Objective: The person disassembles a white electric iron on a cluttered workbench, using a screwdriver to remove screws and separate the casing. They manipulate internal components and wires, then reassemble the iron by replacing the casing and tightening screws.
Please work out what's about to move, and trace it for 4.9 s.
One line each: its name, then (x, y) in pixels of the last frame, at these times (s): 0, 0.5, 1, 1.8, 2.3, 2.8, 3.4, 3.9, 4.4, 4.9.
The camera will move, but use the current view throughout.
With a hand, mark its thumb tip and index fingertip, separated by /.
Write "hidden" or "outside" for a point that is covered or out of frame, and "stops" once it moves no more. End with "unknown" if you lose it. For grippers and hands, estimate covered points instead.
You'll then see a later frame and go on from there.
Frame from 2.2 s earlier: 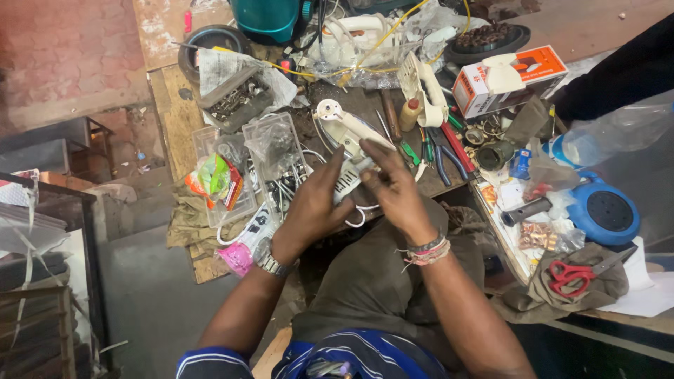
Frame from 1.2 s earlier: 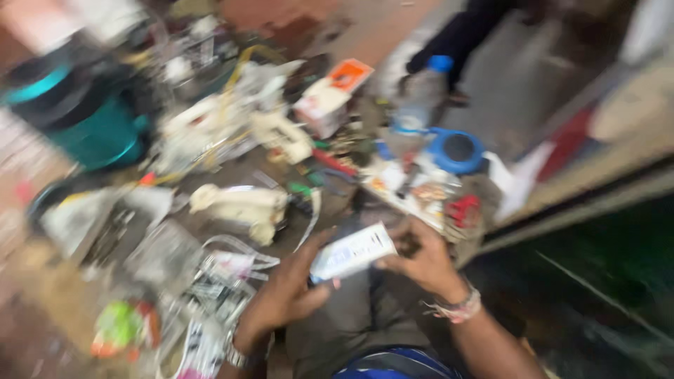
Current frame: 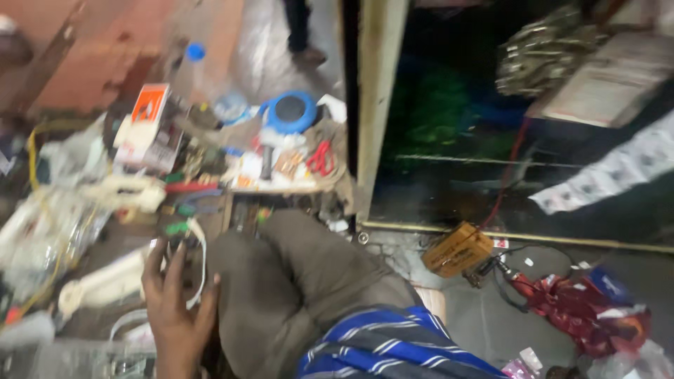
round white plastic handle cap: (159, 293) (159, 293) (159, 293) (155, 316) (57, 299) (29, 303) (34, 299) (47, 286) (76, 277) (76, 278)
left hand: (216, 280)/(181, 246) (119, 319)/(94, 305) (114, 336)/(107, 335) (142, 322)/(136, 322) (39, 317)/(24, 315) outside (6, 315)/outside (18, 293)/outside (43, 285)/(36, 281) (45, 285)/(35, 281)
right hand: (493, 159)/(503, 141) (410, 179)/(405, 162) (260, 243)/(234, 238) (154, 251)/(146, 246) (164, 249)/(158, 242) (178, 247)/(167, 240) (181, 249)/(172, 242) (172, 249)/(167, 244) (168, 251)/(164, 247) (166, 254)/(161, 249)

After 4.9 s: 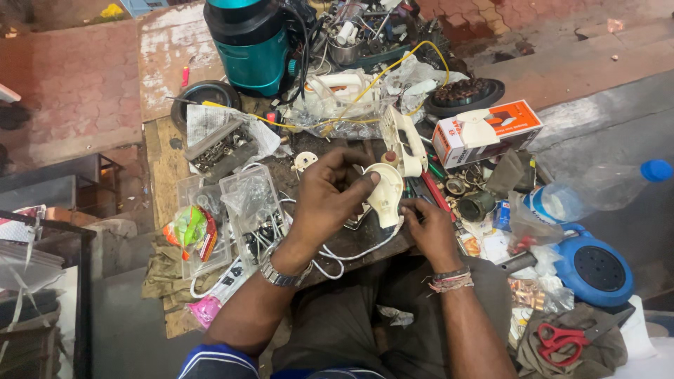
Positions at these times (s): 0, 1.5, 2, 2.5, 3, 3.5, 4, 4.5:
round white plastic handle cap: (384, 191) (390, 184) (393, 190) (396, 195) (350, 196) (329, 214) (320, 197) (305, 151)
left hand: (374, 179)/(370, 165) (383, 189)/(381, 171) (380, 197)/(388, 177) (382, 203)/(390, 184) (341, 194)/(343, 177) (327, 196)/(323, 211) (318, 185)/(316, 191) (302, 138)/(306, 150)
right hand: (403, 210)/(403, 202) (393, 201)/(396, 195) (396, 200)/(398, 193) (397, 199)/(397, 192) (364, 214)/(367, 205) (347, 218)/(347, 210) (355, 207)/(361, 195) (359, 200)/(358, 194)

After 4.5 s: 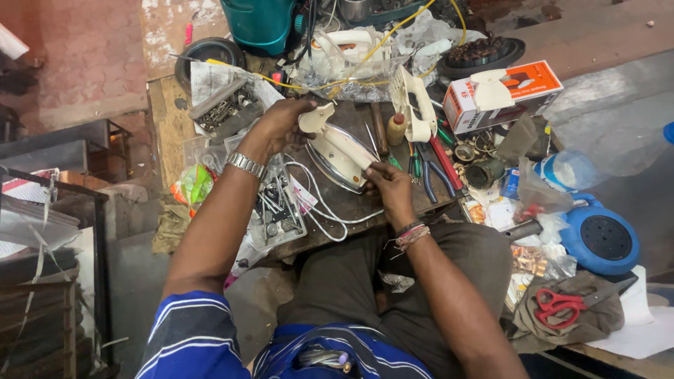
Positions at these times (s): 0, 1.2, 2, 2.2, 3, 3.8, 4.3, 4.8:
left hand: (312, 104)/(316, 118) (302, 104)/(304, 113) (302, 128)/(310, 110) (306, 131)/(317, 112) (303, 133)/(316, 113) (309, 133)/(320, 114) stops

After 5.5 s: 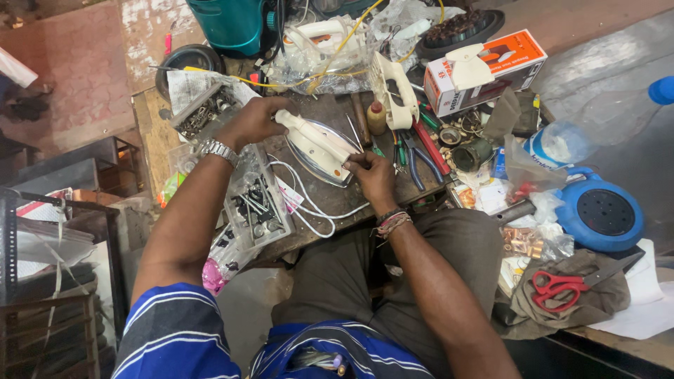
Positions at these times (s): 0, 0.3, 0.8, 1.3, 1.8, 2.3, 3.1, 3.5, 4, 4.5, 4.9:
left hand: (286, 133)/(296, 112) (284, 132)/(295, 111) (283, 131)/(292, 111) (286, 133)/(293, 114) (292, 130)/(284, 87) (293, 125)/(300, 101) (295, 125)/(301, 102) (295, 124)/(300, 101) (297, 123)/(299, 103) (299, 117)/(300, 103) (316, 123)/(314, 106)
right hand: (346, 164)/(352, 159) (346, 164)/(352, 159) (347, 165)/(352, 161) (347, 165)/(353, 160) (346, 164)/(351, 158) (345, 161)/(350, 153) (340, 160)/(347, 155) (341, 156)/(346, 155) (338, 157)/(346, 155) (336, 155)/(339, 153) (303, 120)/(321, 119)

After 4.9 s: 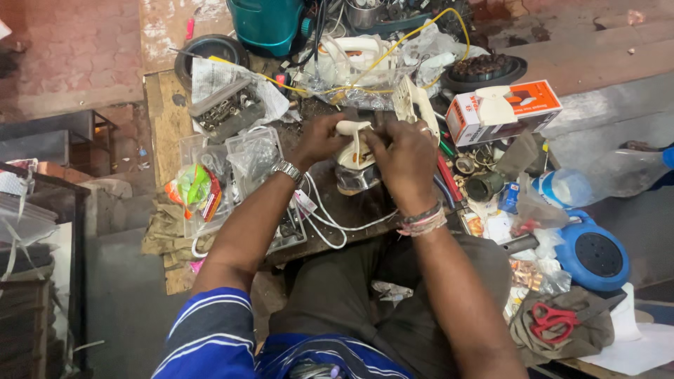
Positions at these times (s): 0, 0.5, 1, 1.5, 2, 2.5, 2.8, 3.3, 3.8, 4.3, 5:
white electric iron: (356, 156) (363, 132) (363, 131) (358, 142) (356, 143) (357, 142) (357, 141) (358, 139) (366, 141) (370, 140) (371, 142)
black-handled screwdriver: (382, 155) (382, 155) (382, 155) (382, 155) (382, 155) (382, 155) (382, 155) (382, 155) (382, 155) (415, 150) (450, 126)
left hand: (353, 137)/(353, 121) (346, 125)/(349, 114) (346, 125)/(350, 111) (355, 129)/(352, 120) stops
right hand: (365, 133)/(381, 135) (396, 148)/(401, 123) (387, 149)/(397, 119) (371, 136)/(377, 113) (374, 134)/(370, 114) (374, 133)/(371, 113) (375, 133)/(373, 113) (375, 132)/(380, 110) (403, 192)/(413, 187) (416, 158)/(431, 142) (464, 134)/(561, 113)

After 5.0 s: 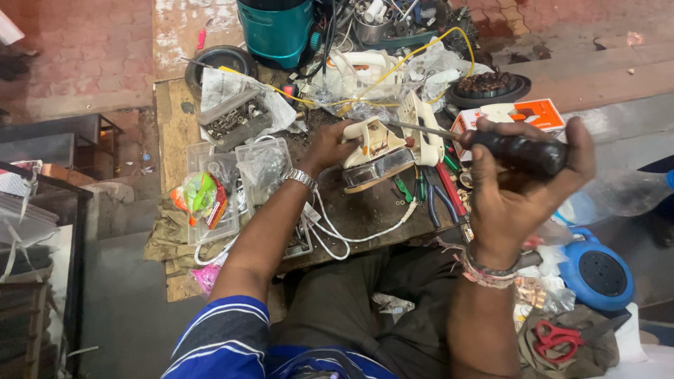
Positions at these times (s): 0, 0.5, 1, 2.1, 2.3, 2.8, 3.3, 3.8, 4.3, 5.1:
black-handled screwdriver: (472, 140) (448, 141) (443, 140) (487, 115) (476, 114) (480, 114) (472, 118) (480, 113) (473, 115) (475, 107)
right hand: (474, 149)/(569, 133) (458, 149)/(531, 136) (448, 147)/(519, 125) (437, 116)/(508, 69) (443, 118)/(504, 69) (446, 113)/(516, 71) (448, 124)/(509, 76) (447, 121)/(517, 75) (445, 117)/(524, 69) (445, 126)/(508, 80)

